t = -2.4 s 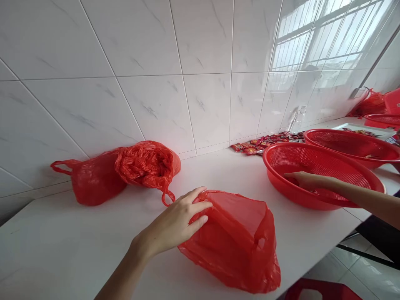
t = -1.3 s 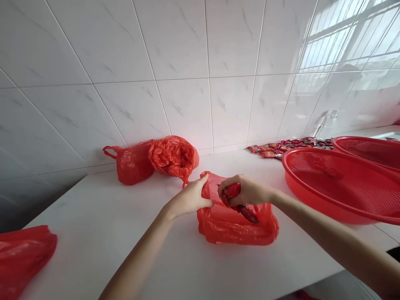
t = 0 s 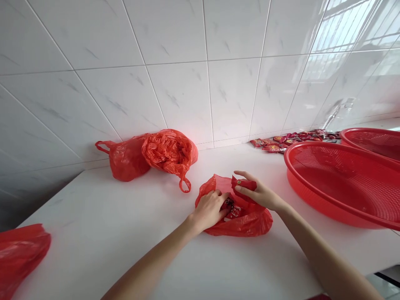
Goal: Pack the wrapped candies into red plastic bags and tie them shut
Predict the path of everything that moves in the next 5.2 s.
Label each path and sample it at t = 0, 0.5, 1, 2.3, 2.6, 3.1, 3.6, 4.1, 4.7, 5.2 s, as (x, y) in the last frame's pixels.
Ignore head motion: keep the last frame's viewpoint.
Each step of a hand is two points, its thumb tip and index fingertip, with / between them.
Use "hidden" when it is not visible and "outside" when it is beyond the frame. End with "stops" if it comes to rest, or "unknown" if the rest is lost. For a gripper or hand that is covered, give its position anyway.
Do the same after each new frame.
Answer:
red plastic bag: (236, 212) (234, 209) (228, 206) (222, 202) (222, 204) (222, 204) (223, 203) (222, 205) (224, 204) (219, 206)
large red candy packet with cartoon print: (245, 185) (242, 186) (236, 191) (228, 194) (226, 199) (220, 192) (222, 191) (229, 191) (237, 178) (221, 197)
small red and white wrapped candy: (235, 212) (235, 212) (235, 212) (235, 212) (235, 212) (235, 212) (235, 212) (235, 212) (222, 205) hidden
small dark wrapped candy: (227, 204) (219, 202) (214, 207) hidden hidden hidden hidden (208, 202) hidden hidden
left hand: (227, 207)/(229, 201) (212, 206)/(224, 201) (211, 218)/(217, 180) (216, 193)/(230, 188) (226, 210)/(230, 194) (212, 201)/(220, 186) (209, 199)/(222, 182) (223, 185)/(227, 183) (225, 210)/(227, 209) unknown
right hand: (235, 186)/(233, 173) (234, 187)/(227, 177) (233, 196)/(225, 178) (236, 207)/(235, 205) (235, 208)/(236, 209) (236, 208)/(238, 206) (232, 204)/(232, 195) (235, 182)/(236, 191) (246, 172)/(241, 175) (230, 185)/(238, 194)

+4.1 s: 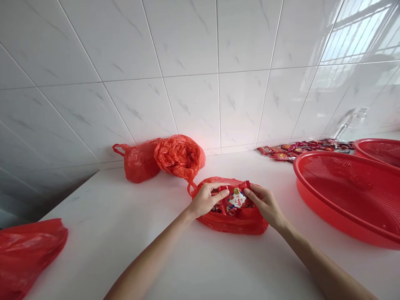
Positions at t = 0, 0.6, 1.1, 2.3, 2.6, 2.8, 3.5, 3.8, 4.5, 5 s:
red plastic bag: (230, 212) (232, 211) (227, 212) (226, 207) (226, 209) (225, 209) (228, 210) (230, 210) (225, 207) (227, 190)
large red candy packet with cartoon print: (238, 197) (245, 185) (229, 203) (225, 211) (225, 212) (224, 212) (234, 201) (232, 203) (220, 203) (215, 193)
left hand: (231, 191)/(235, 190) (232, 217)/(235, 217) unknown
right hand: (244, 188)/(244, 198) (255, 179)/(249, 182) (238, 192)/(246, 202) (231, 226)/(232, 195) (231, 228)/(230, 197) (232, 232)/(229, 195) (245, 216)/(234, 187) (242, 218)/(232, 188) (247, 216)/(231, 213) (249, 197)/(237, 181)

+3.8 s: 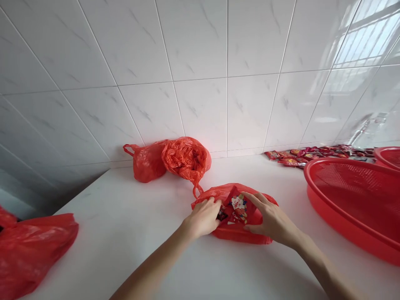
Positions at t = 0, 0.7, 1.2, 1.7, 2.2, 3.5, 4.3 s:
red plastic bag: (236, 215) (231, 211) (233, 194) (237, 201) (233, 198) (237, 203) (234, 201)
large red candy packet with cartoon print: (238, 208) (225, 207) (221, 196) (221, 196) (227, 204) hidden hidden
small red and white wrapped candy: hidden hidden hidden hidden hidden (246, 203) (233, 191)
left hand: (215, 219)/(220, 213) (212, 216)/(219, 192) (210, 202)/(212, 172) (207, 221)/(218, 184) (212, 215)/(213, 224) (229, 205)/(228, 206) (230, 188)/(230, 199)
right hand: (249, 224)/(238, 193) (254, 223)/(237, 218) (256, 203)/(244, 185) (260, 206)/(247, 189) (230, 209)/(228, 189) (253, 214)/(243, 204) (234, 200)/(229, 190)

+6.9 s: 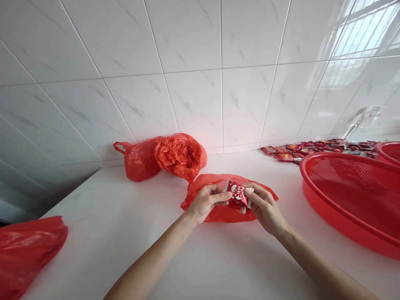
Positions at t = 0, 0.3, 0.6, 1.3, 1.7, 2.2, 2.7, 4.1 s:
left hand: (234, 195)/(224, 200) (234, 194)/(222, 201) (234, 192)/(224, 199) (236, 194)/(224, 205) (237, 197)/(232, 201) (236, 194)/(231, 194) (234, 193)/(229, 197) (212, 198)/(213, 201)
right hand: (245, 189)/(241, 192) (244, 189)/(243, 198) (242, 192)/(239, 196) (242, 195)/(240, 195) (241, 199)/(238, 193) (238, 204)/(236, 197) (238, 202)/(237, 202) (258, 203)/(252, 201)

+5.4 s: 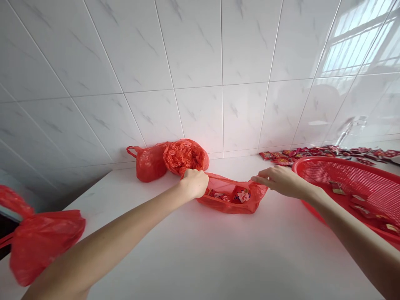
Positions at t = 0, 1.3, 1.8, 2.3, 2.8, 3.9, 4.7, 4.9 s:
red plastic bag: (230, 195) (227, 184) (228, 179) (237, 189) (233, 184) (236, 179) (229, 185) (231, 188)
left hand: (197, 190)/(200, 193) (192, 156)/(200, 140) (216, 135)/(214, 125) (246, 149)/(246, 136) (241, 140)/(244, 133) (210, 155)/(204, 161) (214, 153)/(212, 155) (227, 159)/(228, 157)
right hand: (252, 178)/(269, 188) (263, 159)/(259, 153) (255, 136)/(255, 132) (242, 135)/(240, 132) (239, 168)/(232, 166) (262, 147)/(255, 153) (231, 155)/(233, 168) (226, 163)/(233, 174)

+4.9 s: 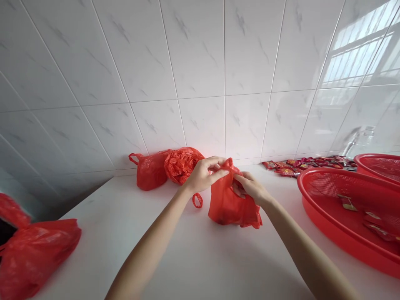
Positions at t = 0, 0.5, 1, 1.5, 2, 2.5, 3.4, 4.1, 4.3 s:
red plastic bag: (233, 202) (234, 205) (234, 205) (230, 204) (230, 206) (231, 204) (236, 214) (234, 189) (229, 206)
left hand: (229, 170)/(230, 169) (230, 172)/(229, 170) (231, 169)/(231, 186) (225, 169)/(226, 178) (216, 184)/(213, 180) (239, 184)/(238, 181) (230, 163)/(223, 178) (216, 172)/(217, 174) (214, 178)/(214, 181)
right hand: (228, 174)/(235, 186) (234, 190)/(242, 188) (236, 185)/(232, 180) (233, 181)/(229, 184) (257, 198)/(256, 202) (239, 170)/(240, 175) (221, 193)/(216, 192) (243, 166)/(236, 172) (240, 181)/(241, 187)

